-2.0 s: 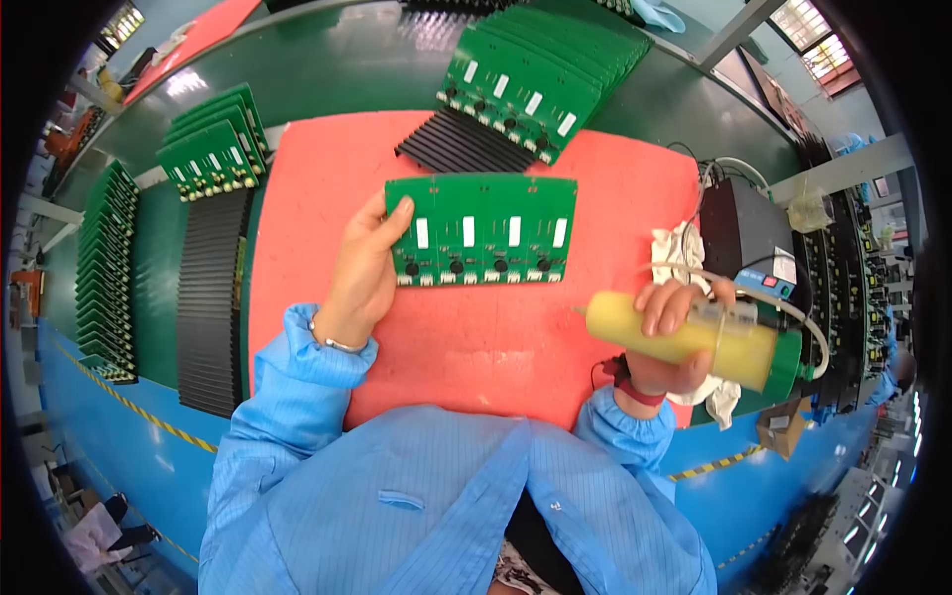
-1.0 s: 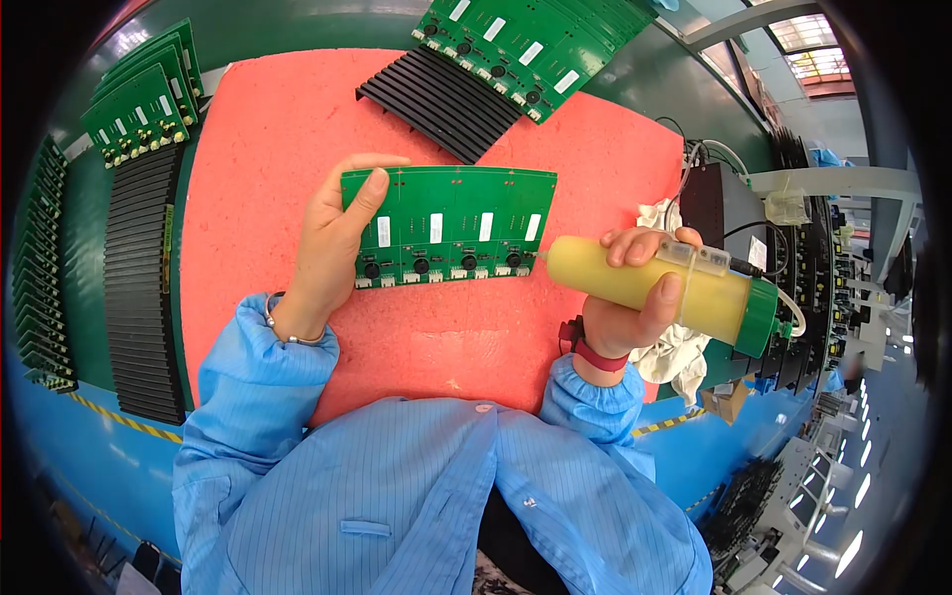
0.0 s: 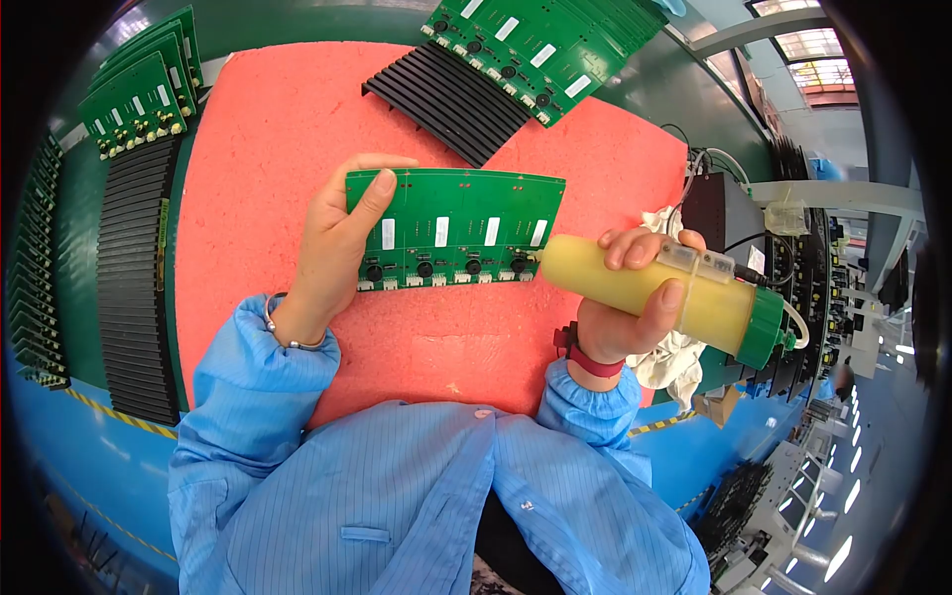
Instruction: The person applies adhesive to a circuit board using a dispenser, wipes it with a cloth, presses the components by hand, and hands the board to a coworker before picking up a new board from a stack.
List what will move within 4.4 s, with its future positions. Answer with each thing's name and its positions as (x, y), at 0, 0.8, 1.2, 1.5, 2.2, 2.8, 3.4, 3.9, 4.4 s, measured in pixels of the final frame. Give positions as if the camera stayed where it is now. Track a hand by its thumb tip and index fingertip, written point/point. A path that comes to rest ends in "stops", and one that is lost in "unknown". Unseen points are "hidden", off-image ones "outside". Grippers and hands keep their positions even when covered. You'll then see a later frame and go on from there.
yellow adhesive dispenser with green cap: (660, 292) (659, 299) (662, 300) (635, 287) (619, 280) (614, 288) (613, 290) (595, 284) (596, 277)
right hand: (680, 294)/(688, 225) (673, 299)/(683, 235) (691, 301)/(691, 234) (657, 286)/(661, 218) (643, 277)/(646, 206) (634, 287)/(640, 213) (644, 291)/(644, 212) (621, 280)/(620, 199) (623, 274)/(624, 192)

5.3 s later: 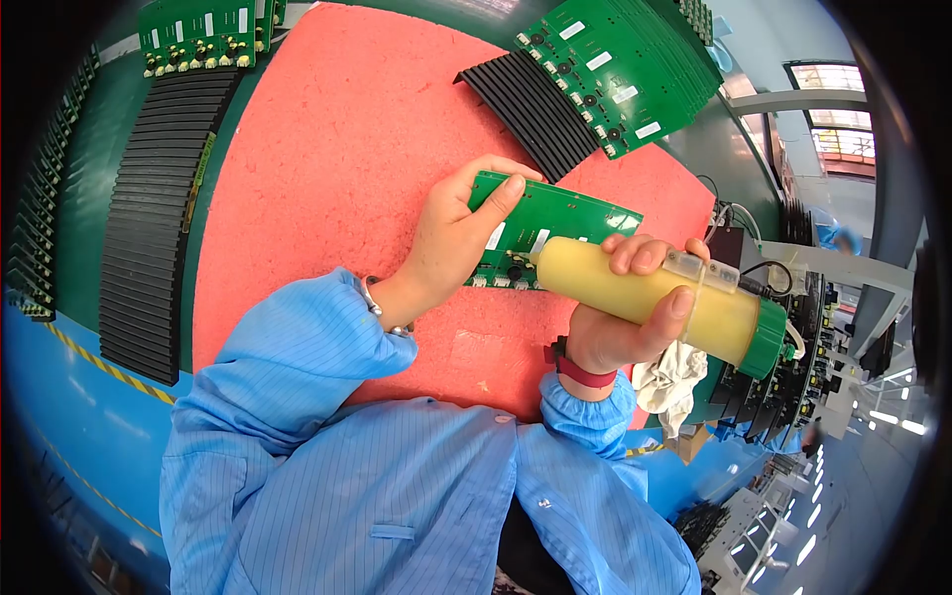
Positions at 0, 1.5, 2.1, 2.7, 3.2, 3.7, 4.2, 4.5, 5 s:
yellow adhesive dispenser with green cap: (660, 299) (644, 300) (639, 299) (628, 286) (634, 293) (621, 298) (632, 308) (608, 313) (607, 324)
left hand: (521, 181)/(533, 179) (517, 178)/(531, 178) (515, 178)/(530, 179) (480, 152)/(530, 179) (480, 154)/(530, 180) (480, 154)/(530, 180) (483, 158)/(531, 173) stops
right hand: (691, 297)/(695, 234) (680, 301)/(677, 230) (663, 293)/(674, 231) (658, 285)/(655, 210) (662, 290)/(668, 218) (646, 295)/(649, 222) (657, 309)/(666, 234) (618, 315)/(639, 235) (601, 333)/(631, 246)

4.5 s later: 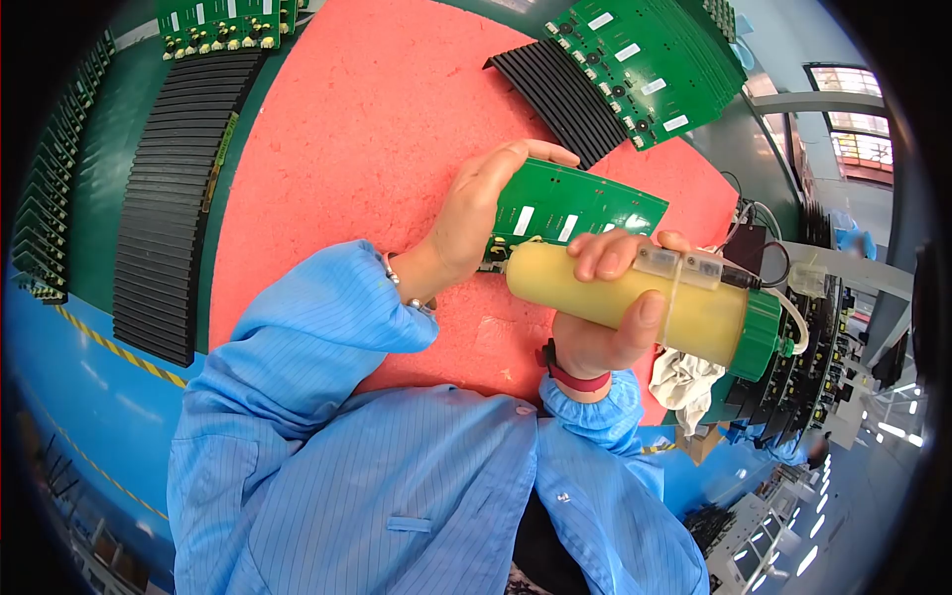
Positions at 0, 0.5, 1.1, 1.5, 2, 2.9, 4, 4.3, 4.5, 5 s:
yellow adhesive dispenser with green cap: (643, 300) (642, 311) (657, 317) (658, 316) (678, 316) (687, 326) (705, 322) (703, 323) (706, 325) (716, 328)
right hand: (654, 302)/(673, 224) (637, 320)/(666, 234) (664, 330)/(689, 252) (664, 327)/(690, 253) (703, 325)/(715, 257) (698, 337)/(718, 268) (721, 320)/(733, 270) (716, 317)/(730, 269) (712, 318)/(732, 272) (724, 322)/(741, 277)

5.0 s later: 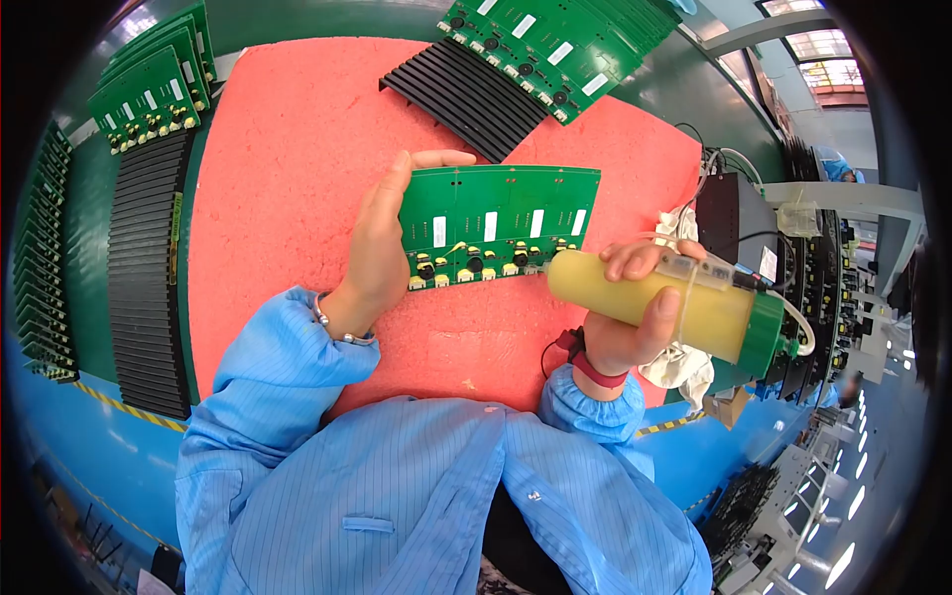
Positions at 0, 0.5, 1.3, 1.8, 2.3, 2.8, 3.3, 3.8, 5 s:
green circuit board: (498, 225) (499, 224) (496, 225) (492, 225) (492, 225) (493, 224) (476, 243) (455, 245) (455, 245)
yellow adhesive dispenser with green cap: (665, 303) (668, 300) (687, 299) (701, 303) (700, 300) (699, 304) (754, 382) (781, 458) (738, 364)
white cloth rag: (680, 364) (680, 364) (680, 364) (680, 364) (680, 364) (680, 364) (680, 364) (680, 364) (590, 338)
left hand: (401, 156)/(466, 163) (404, 156)/(467, 161) (404, 154)/(470, 162) (405, 156)/(468, 161) (405, 156)/(468, 161) (405, 154)/(468, 162) (406, 165)/(445, 168) (658, 283)/(641, 260) (514, 398)/(528, 376)
right hand: (668, 297)/(690, 236) (670, 286)/(692, 238) (694, 287)/(705, 238) (712, 288)/(722, 245) (705, 279)/(718, 243) (700, 285)/(717, 245) (779, 391)/(793, 325) (799, 473)/(824, 420) (801, 392)/(795, 292)

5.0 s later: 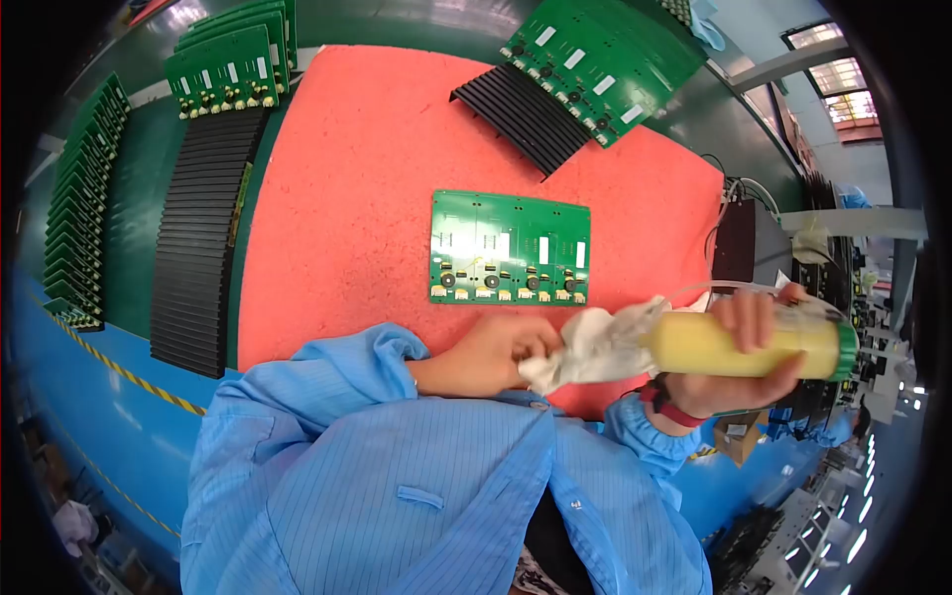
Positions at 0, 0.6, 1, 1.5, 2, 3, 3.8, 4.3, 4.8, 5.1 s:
yellow adhesive dispenser with green cap: (750, 345) (602, 220) (592, 213) (583, 215) (618, 229) (668, 308) (614, 244) (581, 210) (588, 211) (680, 283)
white cloth rag: (617, 342) (662, 329) (656, 320) (655, 323) (658, 340) (567, 301) (652, 317) (650, 317) (647, 320) (557, 308)
left hand: (550, 382)/(564, 361) (510, 382)/(506, 370) (508, 373)/(504, 362) (509, 372)/(504, 364) (522, 373)/(526, 354) (518, 349)/(521, 346) (519, 367)/(520, 349) (519, 366)/(519, 347) (520, 364)/(515, 349) (515, 328)/(512, 319)
right hand: (805, 367)/(796, 282) (621, 196)/(607, 149) (608, 187)/(597, 147) (604, 191)/(588, 145) (672, 215)/(643, 164) (735, 328)/(711, 233) unknown

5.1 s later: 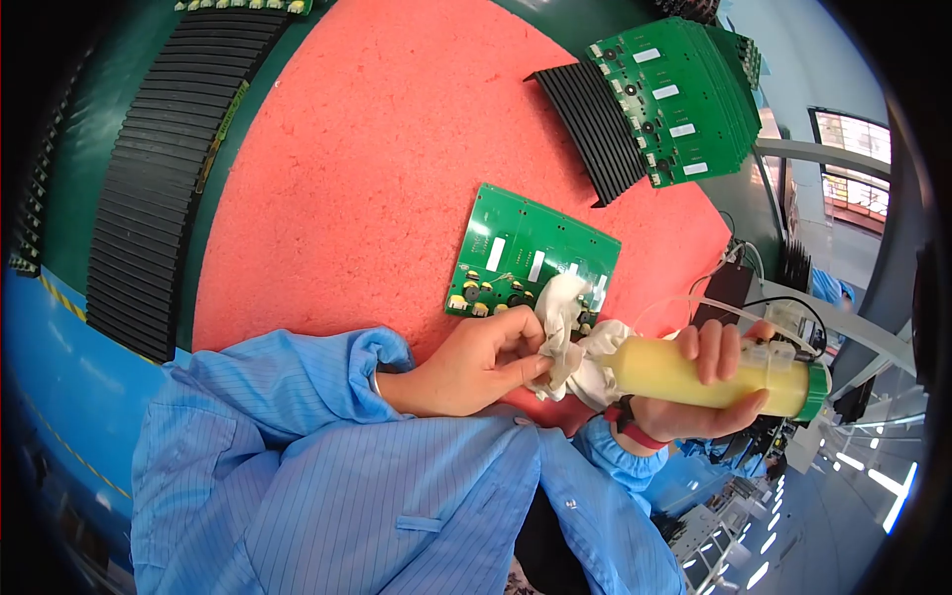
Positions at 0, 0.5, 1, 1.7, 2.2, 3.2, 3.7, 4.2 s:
yellow adhesive dispenser with green cap: (717, 376) (726, 424) (731, 455) (724, 399) (722, 387) (712, 381) (713, 381) hidden
white cloth rag: (588, 354) (617, 374) (502, 381) (513, 306) (476, 174) (480, 157) (468, 141) (477, 145)
left hand: (543, 368)/(542, 357) (551, 395)/(552, 385) unknown
right hand: (768, 405)/(766, 325) (763, 459)/(779, 384) (753, 485)/(775, 430) (744, 414)/(753, 355) (738, 397)/(741, 338) (727, 388)/(731, 336) (727, 387)/(732, 335) unknown

